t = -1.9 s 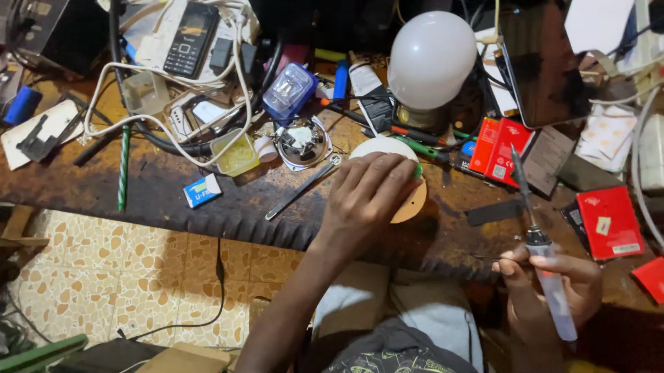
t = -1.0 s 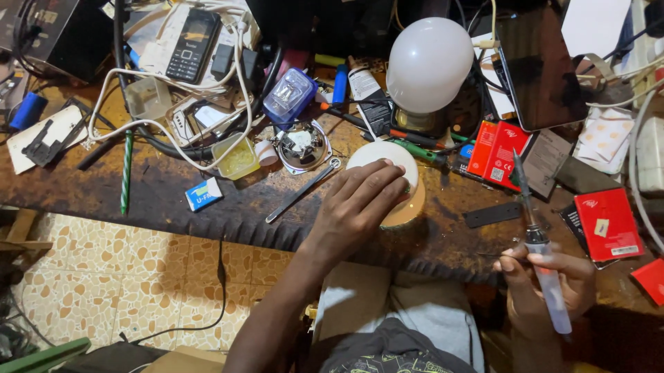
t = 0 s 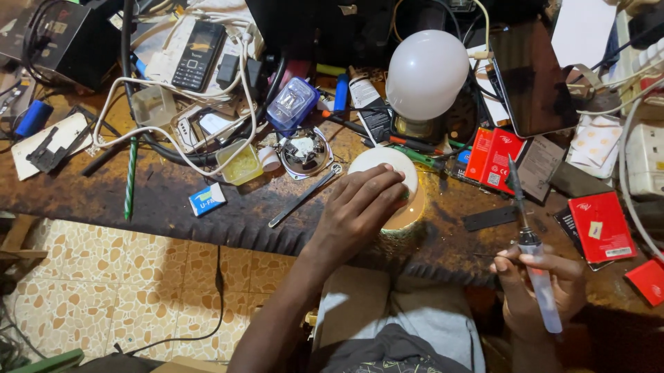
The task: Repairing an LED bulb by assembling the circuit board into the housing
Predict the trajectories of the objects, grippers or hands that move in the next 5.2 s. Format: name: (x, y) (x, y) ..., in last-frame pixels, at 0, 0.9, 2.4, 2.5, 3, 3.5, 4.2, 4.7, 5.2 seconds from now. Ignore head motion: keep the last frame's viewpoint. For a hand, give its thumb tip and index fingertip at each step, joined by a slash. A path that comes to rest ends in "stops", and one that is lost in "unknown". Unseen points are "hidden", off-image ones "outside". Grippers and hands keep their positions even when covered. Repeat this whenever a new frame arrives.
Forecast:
white bulb housing: (383, 176) (380, 179) (381, 178) (380, 178) (378, 179) (380, 180) (376, 188) stops
left hand: (403, 196)/(405, 185) (399, 197)/(401, 188) (403, 202)/(403, 185) (401, 202)/(401, 184) (397, 202)/(400, 186) (397, 201)/(395, 190) stops
right hand: (502, 258)/(534, 260) (497, 258)/(529, 262) (497, 258)/(527, 260) (496, 257)/(527, 260) (498, 257)/(527, 260) (497, 255)/(524, 258) (492, 251)/(518, 256) stops

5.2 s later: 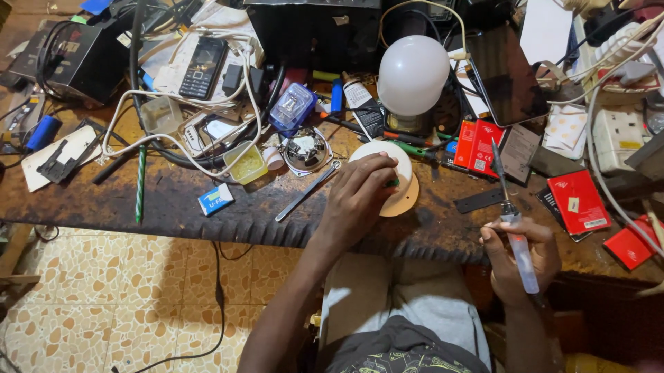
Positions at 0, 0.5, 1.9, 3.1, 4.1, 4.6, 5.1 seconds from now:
soldering iron with pale handle: (511, 221) (512, 221) (511, 221) (512, 220) (509, 225) (505, 234) (507, 234)
white bulb housing: (380, 169) (380, 169) (380, 169) (381, 168) (388, 178) stops
small round green circuit board: (394, 181) (396, 182) (393, 182) (394, 181) (410, 179) (418, 178) (418, 178)
left hand: (395, 183)/(394, 175) (399, 186)/(395, 174) (396, 183)/(393, 175) (400, 185)/(396, 173) (409, 191)/(403, 183) (413, 227)/(409, 217) (464, 232)/(464, 224)
right hand: (487, 227)/(509, 227) (487, 228)/(509, 228) (486, 228)/(507, 228) (485, 230)/(508, 230) (484, 229)/(500, 230) (476, 238)/(494, 240) (477, 243)/(501, 241)

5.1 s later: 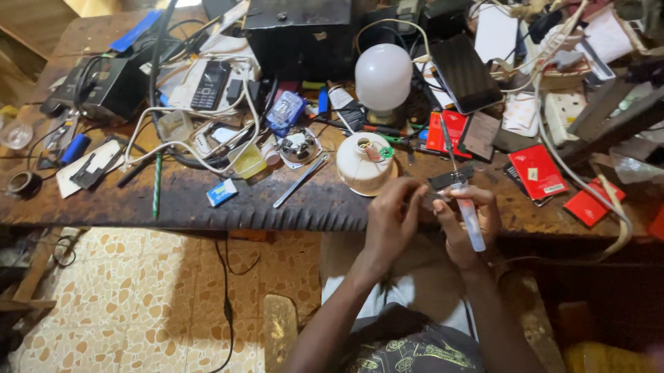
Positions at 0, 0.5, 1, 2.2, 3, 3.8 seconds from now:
soldering iron with pale handle: (461, 189) (458, 202) (426, 207) (417, 226) (402, 265) (402, 261)
thin piece of solder wire: (436, 193) hidden hidden hidden (431, 165) (411, 174)
left hand: (424, 188)/(424, 183) (427, 221)/(421, 237) (430, 241)/(434, 246) (414, 251)/(429, 247) (398, 280)/(406, 301) (391, 278)/(410, 310)
right hand: (438, 199)/(457, 196) (457, 244)/(468, 218) (408, 286)/(409, 269) (501, 196)/(497, 191) (449, 176)/(429, 164) (417, 174)/(421, 171)

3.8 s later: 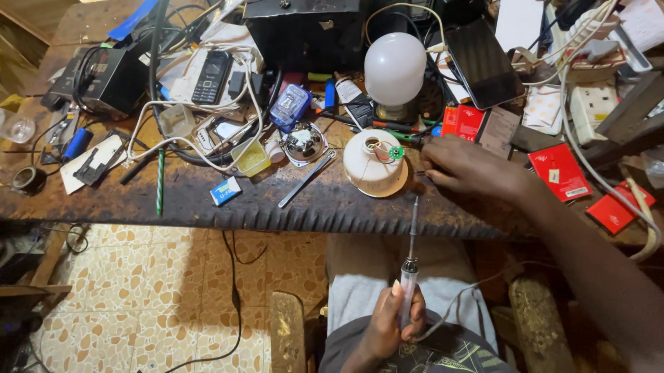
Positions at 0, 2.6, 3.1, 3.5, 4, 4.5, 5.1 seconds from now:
left hand: (398, 284)/(417, 317) (414, 254)/(421, 247) (362, 201)/(371, 208) (353, 188)/(352, 181) (362, 174)/(345, 145) (362, 174)/(355, 150) (349, 169)/(358, 151)

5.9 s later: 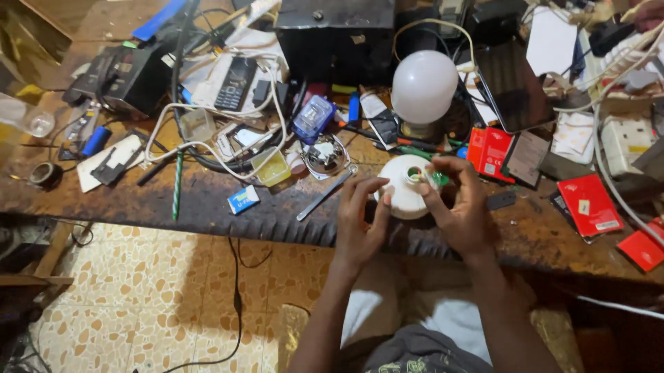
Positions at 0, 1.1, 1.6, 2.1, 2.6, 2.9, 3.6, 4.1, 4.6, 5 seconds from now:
left hand: (388, 195)/(389, 179) (416, 181)/(424, 172) (416, 177)/(422, 171) stops
right hand: (419, 185)/(434, 161) (442, 185)/(444, 169) (440, 184)/(436, 166) (443, 187)/(438, 172) (444, 181)/(437, 172) (448, 180)/(438, 168) (441, 179)/(436, 171) stops

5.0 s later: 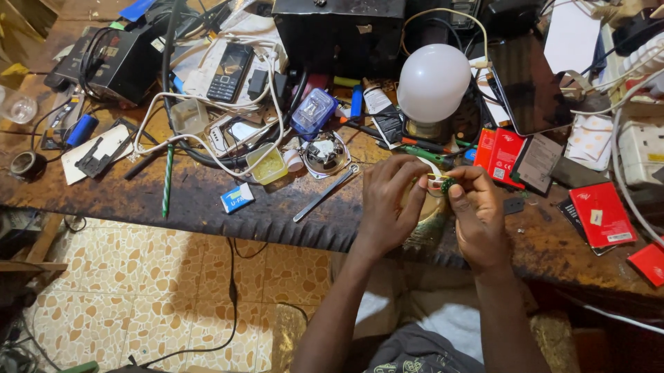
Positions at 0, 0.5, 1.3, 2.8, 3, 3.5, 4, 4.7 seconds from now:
white bulb housing: (416, 186) (416, 187) (415, 186) (414, 195) (414, 196) (389, 181) (397, 173) (415, 175)
small round green circuit board: (447, 185) (446, 186) (444, 182) (446, 189) (438, 191) (334, 154) (343, 168) hidden
round LED plate: hidden hidden hidden hidden hidden (402, 205) (416, 203) (420, 217)
left hand: (425, 179)/(431, 173) (425, 180)/(430, 173) (423, 176)/(429, 173) (423, 201)/(421, 168) (425, 203)/(428, 172) (351, 158)/(367, 147) (361, 165)/(375, 152) (363, 178)/(405, 157)
right hand: (452, 185)/(446, 176) (454, 184)/(449, 173) (433, 192)/(445, 167) (455, 189)/(451, 174) (449, 193)/(448, 180) (445, 195)/(452, 172) (420, 198)/(438, 161) (451, 198)/(458, 174)

